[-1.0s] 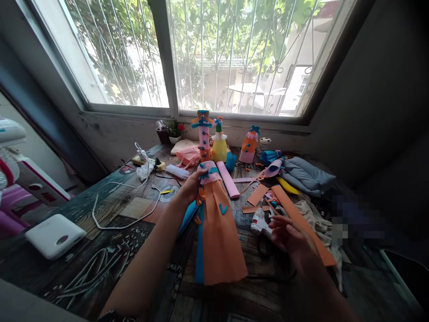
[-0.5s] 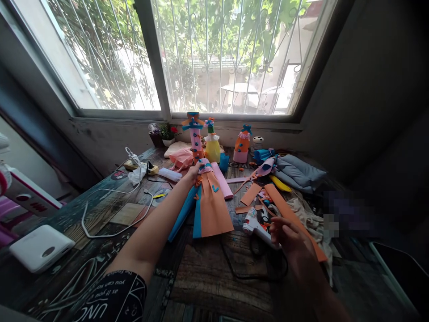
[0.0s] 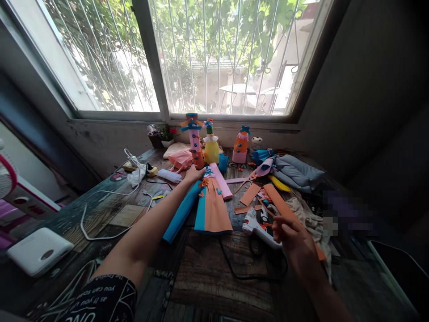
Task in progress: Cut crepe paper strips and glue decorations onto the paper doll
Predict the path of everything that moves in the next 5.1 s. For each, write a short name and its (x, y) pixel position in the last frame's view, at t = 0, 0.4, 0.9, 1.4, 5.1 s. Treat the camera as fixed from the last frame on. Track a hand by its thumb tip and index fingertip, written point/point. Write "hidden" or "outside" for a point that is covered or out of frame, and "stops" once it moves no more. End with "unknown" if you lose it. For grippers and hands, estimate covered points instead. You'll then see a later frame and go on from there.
orange crepe paper roll: (290, 216) (290, 216) (282, 210) (289, 207) (312, 221)
left hand: (204, 166)/(202, 165) (227, 241)/(233, 230) (230, 277)/(245, 271) (233, 298)/(252, 291) (231, 283)/(239, 292)
right hand: (283, 225)/(277, 220) (288, 221)/(284, 219) (294, 218)/(290, 216) (294, 221)/(296, 214) (287, 161)/(283, 164)

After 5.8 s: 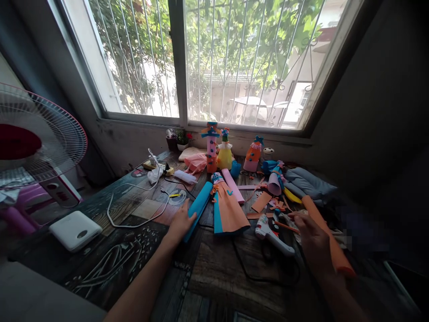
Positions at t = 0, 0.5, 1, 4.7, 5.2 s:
long blue crepe paper roll: (198, 208) (195, 200) (196, 203) (194, 206) (194, 206)
left hand: (196, 212)/(191, 200) (193, 203)/(196, 202) (202, 207)/(200, 203) unknown
right hand: (296, 217)/(289, 217) (297, 228)/(288, 231) (281, 234)/(275, 241) unknown

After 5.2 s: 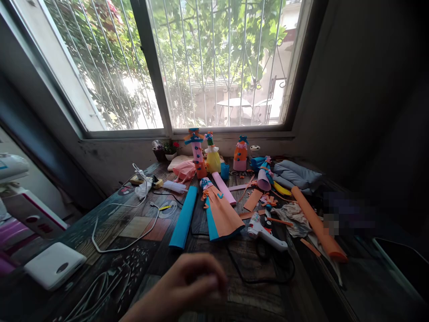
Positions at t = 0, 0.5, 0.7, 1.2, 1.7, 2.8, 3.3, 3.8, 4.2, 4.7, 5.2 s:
orange and blue paper doll dress: (219, 212) (223, 212) (223, 209) (225, 217) (241, 189) (230, 154) (230, 154) (218, 154) (218, 154) (202, 175) (211, 170)
left hand: (218, 262)/(224, 265) (214, 206)/(214, 206) (215, 207)/(216, 207) (214, 212)/(211, 208) (219, 231)/(221, 218) unknown

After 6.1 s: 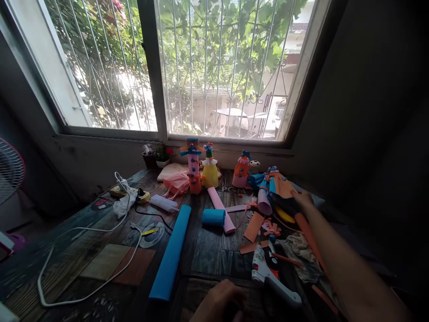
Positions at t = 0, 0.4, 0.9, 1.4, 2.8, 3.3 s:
orange and blue paper doll dress: (256, 186) (280, 185) stops
long blue crepe paper roll: (172, 250) (172, 250) (177, 237) (275, 288) (268, 300) (268, 301)
left hand: (235, 316)/(244, 303) (221, 298)/(228, 294) (177, 255)/(169, 234) outside/(254, 269) outside/(252, 292) outside/(253, 294)

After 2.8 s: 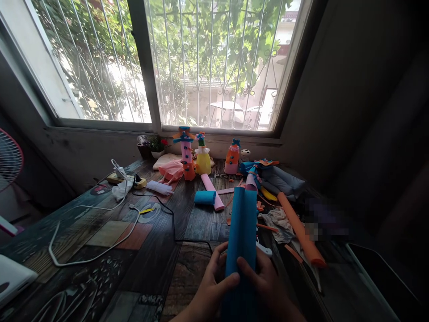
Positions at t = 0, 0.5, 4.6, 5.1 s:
pink crepe paper roll: (212, 191) (212, 191) (232, 272) (240, 263)
right hand: (239, 257)/(233, 251) (239, 257)/(232, 250) (234, 270)/(230, 263) (229, 275)/(224, 269)

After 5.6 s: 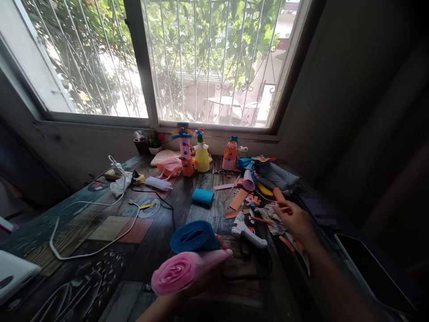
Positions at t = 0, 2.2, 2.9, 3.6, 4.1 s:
long blue crepe paper roll: (195, 238) hidden (195, 174) (187, 181) (187, 181)
pink crepe paper roll: (188, 270) hidden (201, 175) (192, 184) (192, 184)
orange crepe paper roll: (284, 204) (251, 250) (253, 229) (238, 249) (236, 280)
right hand: (272, 211)/(273, 209) (243, 259)/(236, 251) (258, 244)/(248, 231) (240, 260)/(235, 240) (241, 248)/(230, 248)

